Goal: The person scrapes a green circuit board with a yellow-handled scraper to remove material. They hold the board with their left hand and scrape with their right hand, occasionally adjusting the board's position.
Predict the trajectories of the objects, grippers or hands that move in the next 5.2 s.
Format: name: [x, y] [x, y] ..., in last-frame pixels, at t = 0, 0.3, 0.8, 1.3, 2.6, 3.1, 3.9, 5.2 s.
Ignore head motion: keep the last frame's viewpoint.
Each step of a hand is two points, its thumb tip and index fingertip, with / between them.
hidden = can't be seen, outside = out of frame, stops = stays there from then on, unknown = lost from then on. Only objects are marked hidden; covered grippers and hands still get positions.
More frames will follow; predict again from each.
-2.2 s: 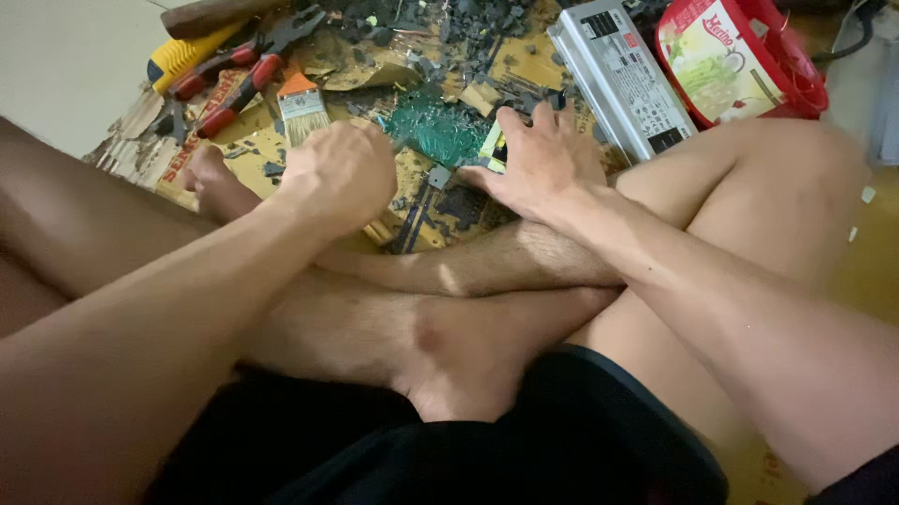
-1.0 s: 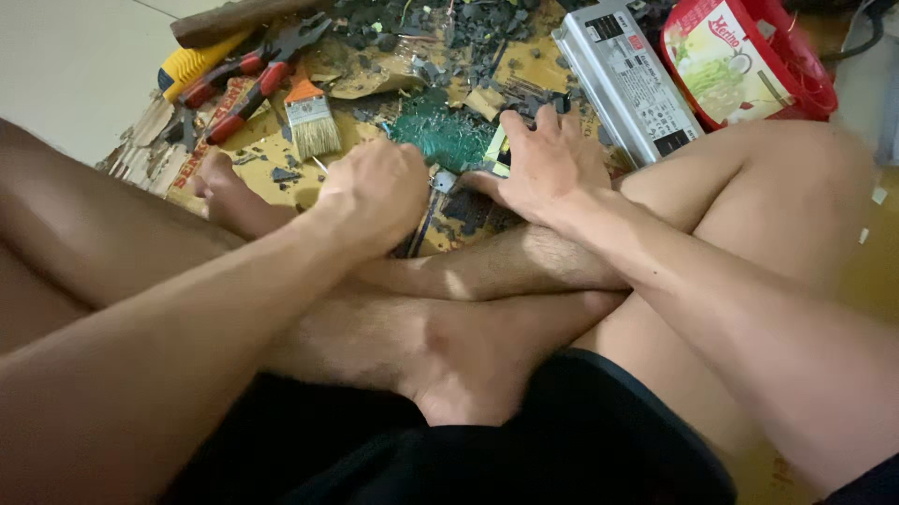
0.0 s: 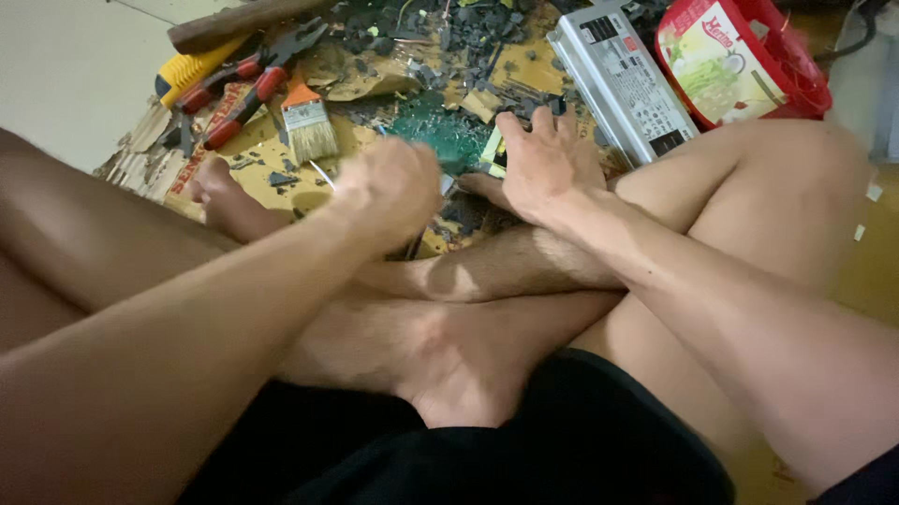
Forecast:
green circuit board: [455, 139] [456, 156] [459, 162] [459, 162] [465, 158] [460, 160] [440, 158] [440, 159]
yellow-handled scraper: hidden hidden hidden hidden [397, 205] [384, 195] [252, 103] [278, 61]
left hand: [408, 149]/[407, 166] [397, 146]/[400, 169] [405, 151]/[412, 181] [409, 166]/[403, 137] [438, 139]/[446, 159] [436, 138]/[432, 147] [389, 115]/[340, 131] [373, 104]/[356, 108]
right hand: [502, 164]/[504, 124] [464, 199]/[496, 134] [530, 159]/[498, 141] [514, 166]/[501, 145] [485, 151]/[498, 154] [515, 166]/[497, 146] [509, 155]/[489, 112] [477, 200]/[484, 128]

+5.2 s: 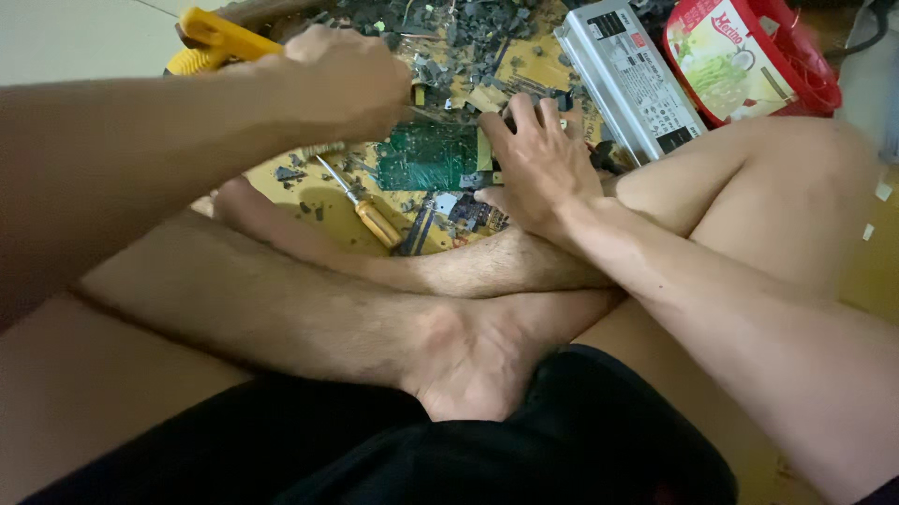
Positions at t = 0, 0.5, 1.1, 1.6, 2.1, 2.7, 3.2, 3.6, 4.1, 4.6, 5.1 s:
yellow-handled scraper: [281, 59] [278, 84] [293, 52] [311, 72] hidden hidden hidden hidden [315, 216] stops
left hand: [376, 102]/[359, 106] [398, 124]/[378, 127] [371, 101]/[368, 97] [386, 146]/[387, 124] [414, 114]/[397, 125] [422, 64]/[380, 88] [408, 175]/[392, 190] [389, 191]/[373, 210] [413, 185]/[402, 208] [402, 190]/[392, 215] [402, 193]/[402, 218]
right hand: [479, 198]/[487, 125] [471, 205]/[509, 141] [474, 202]/[497, 134] [476, 199]/[493, 126] [480, 201]/[494, 126] [473, 200]/[512, 126] [499, 171]/[493, 130] [481, 192]/[501, 130] [516, 181]/[496, 131] [475, 197]/[494, 128] [472, 188]/[496, 127]

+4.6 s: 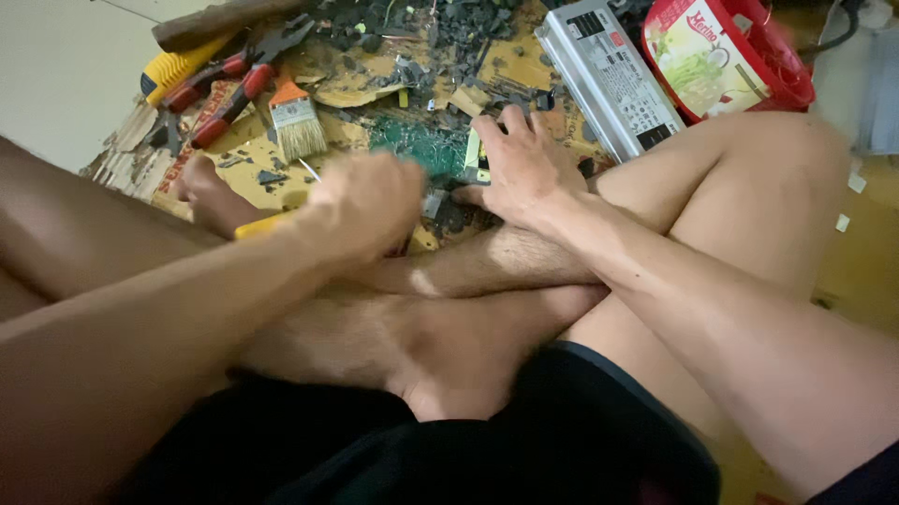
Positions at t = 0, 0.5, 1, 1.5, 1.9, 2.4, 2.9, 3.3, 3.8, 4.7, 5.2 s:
yellow-handled scraper: [298, 216] [302, 219] [287, 198] [269, 191] [272, 193] [277, 198] [241, 180] [240, 187] [256, 176] [267, 164] outside
left hand: [388, 189]/[378, 215] [389, 192]/[389, 217] [380, 189]/[362, 203] [372, 183]/[347, 200] [354, 169]/[343, 192] [353, 204]/[342, 207] [342, 194]/[315, 193] [354, 173]/[334, 195] [350, 163]/[344, 187] [347, 150]/[343, 164] [348, 112]/[317, 106]
right hand: [462, 195]/[480, 126] [458, 187]/[481, 126] [459, 190]/[481, 124] [458, 193]/[486, 131] [461, 193]/[484, 133] [455, 193]/[481, 132] [469, 189]/[482, 132] [463, 195]/[485, 127] [506, 164]/[487, 133] [489, 158]/[479, 139] [461, 204]/[474, 134]

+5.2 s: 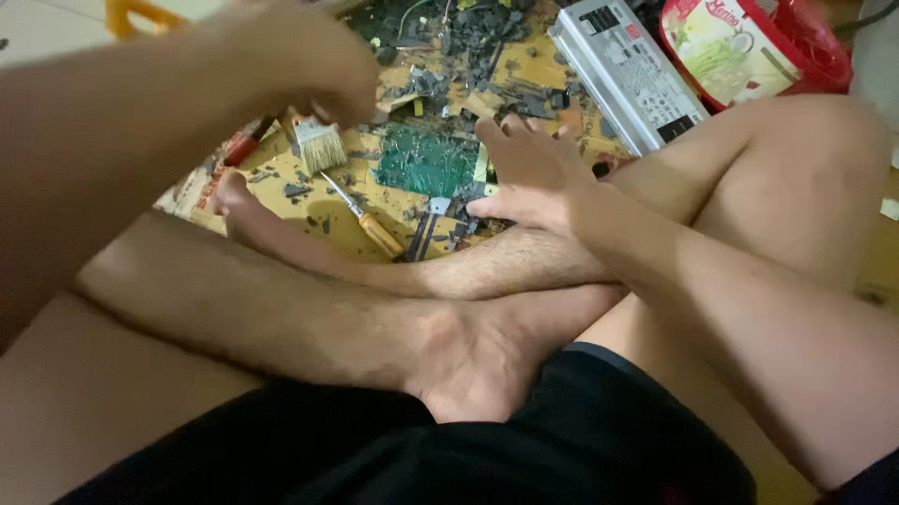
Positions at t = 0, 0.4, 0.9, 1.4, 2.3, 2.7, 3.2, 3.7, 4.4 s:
green circuit board: [441, 161] [444, 162] [445, 161] [443, 168] [445, 168] [442, 165] [442, 165] [441, 164] [444, 191]
yellow-handled scraper: [197, 31] [273, 182] [305, 197] [287, 212] [290, 81] [280, 194] [295, 215] [301, 231] [278, 150]
left hand: [356, 125]/[328, 121] [370, 165]/[361, 195] [395, 161]/[382, 197] [386, 190]/[375, 219] [398, 124]/[387, 149] [384, 167]/[370, 198] [394, 169]/[374, 193] [384, 198]/[371, 223] [332, 138]/[317, 164]
right hand: [472, 208]/[483, 138] [496, 165]/[493, 153] [498, 157]/[492, 154] [483, 184]/[495, 152] [473, 214]/[491, 156] [495, 159]/[491, 153] [477, 195]/[489, 155] [463, 213]/[486, 148] [480, 171]/[486, 158]

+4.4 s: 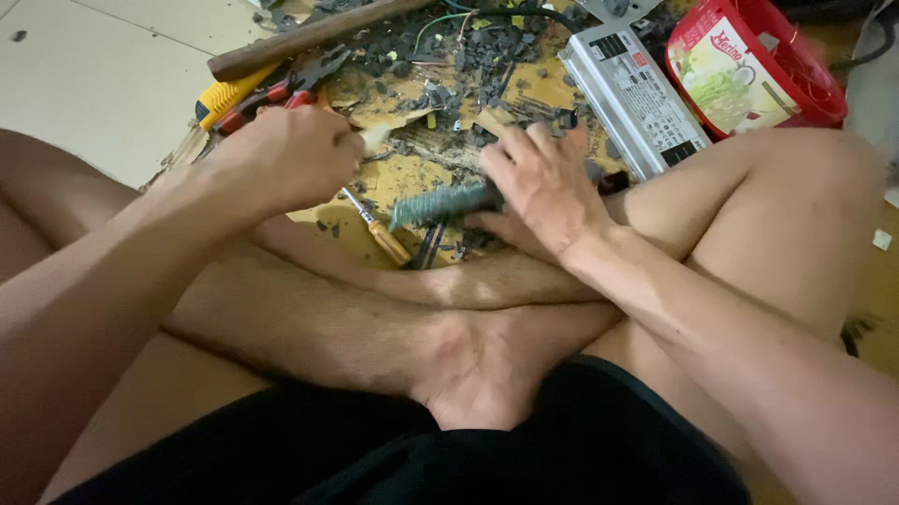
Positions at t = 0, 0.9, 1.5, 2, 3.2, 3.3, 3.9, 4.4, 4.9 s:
green circuit board: [457, 203] [463, 198] [459, 136] [458, 165] [451, 166] [453, 166] [463, 167] [465, 165] [454, 164]
yellow-handled scraper: [302, 157] [268, 202] [290, 183] [315, 218] hidden hidden hidden [384, 201] hidden
left hand: [355, 148]/[337, 172] [395, 177]/[370, 200] [395, 156]/[377, 174] [436, 199]/[402, 201] [435, 197]/[412, 214] [414, 190]/[397, 202] [404, 195]/[401, 208] [441, 190]/[424, 213] [448, 217]/[453, 232]
right hand: [493, 186]/[500, 174] [499, 205]/[493, 182] [492, 174]/[519, 163] [524, 184]/[504, 150] [472, 211]/[492, 146] [480, 206]/[491, 145] [469, 206]/[499, 141] [467, 204]/[498, 140] [493, 199]/[500, 140]

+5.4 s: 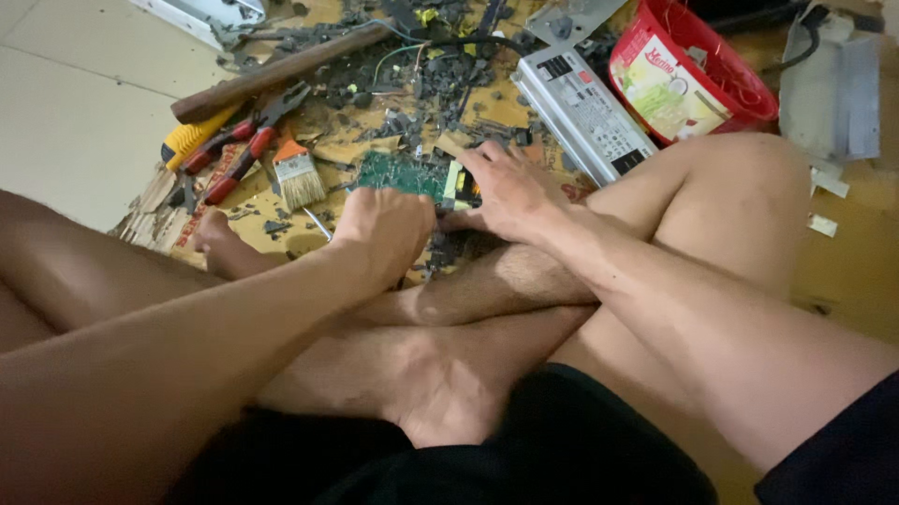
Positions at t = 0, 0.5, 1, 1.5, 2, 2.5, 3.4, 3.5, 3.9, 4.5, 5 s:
green circuit board: [421, 178] [415, 184] [414, 186] [423, 192] [415, 199] [414, 204] [413, 203] [413, 205] [417, 204] stops
yellow-handled scraper: hidden hidden [276, 211] [320, 230] [270, 243] hidden hidden hidden [279, 235] [315, 239] [311, 236]
left hand: [403, 228]/[405, 237] [363, 212]/[361, 223] [355, 209]/[349, 220] [374, 206]/[367, 226] [358, 190]/[350, 218] [337, 186]/[323, 208] [345, 191]/[319, 204] [353, 202]/[327, 215] [358, 206]/[345, 227] [379, 205]/[383, 229] [388, 208]/[381, 234]
right hand: [444, 223]/[455, 166] [419, 234]/[451, 163] [413, 229]/[444, 159] [424, 231]/[448, 168] [430, 243]/[450, 174] stops

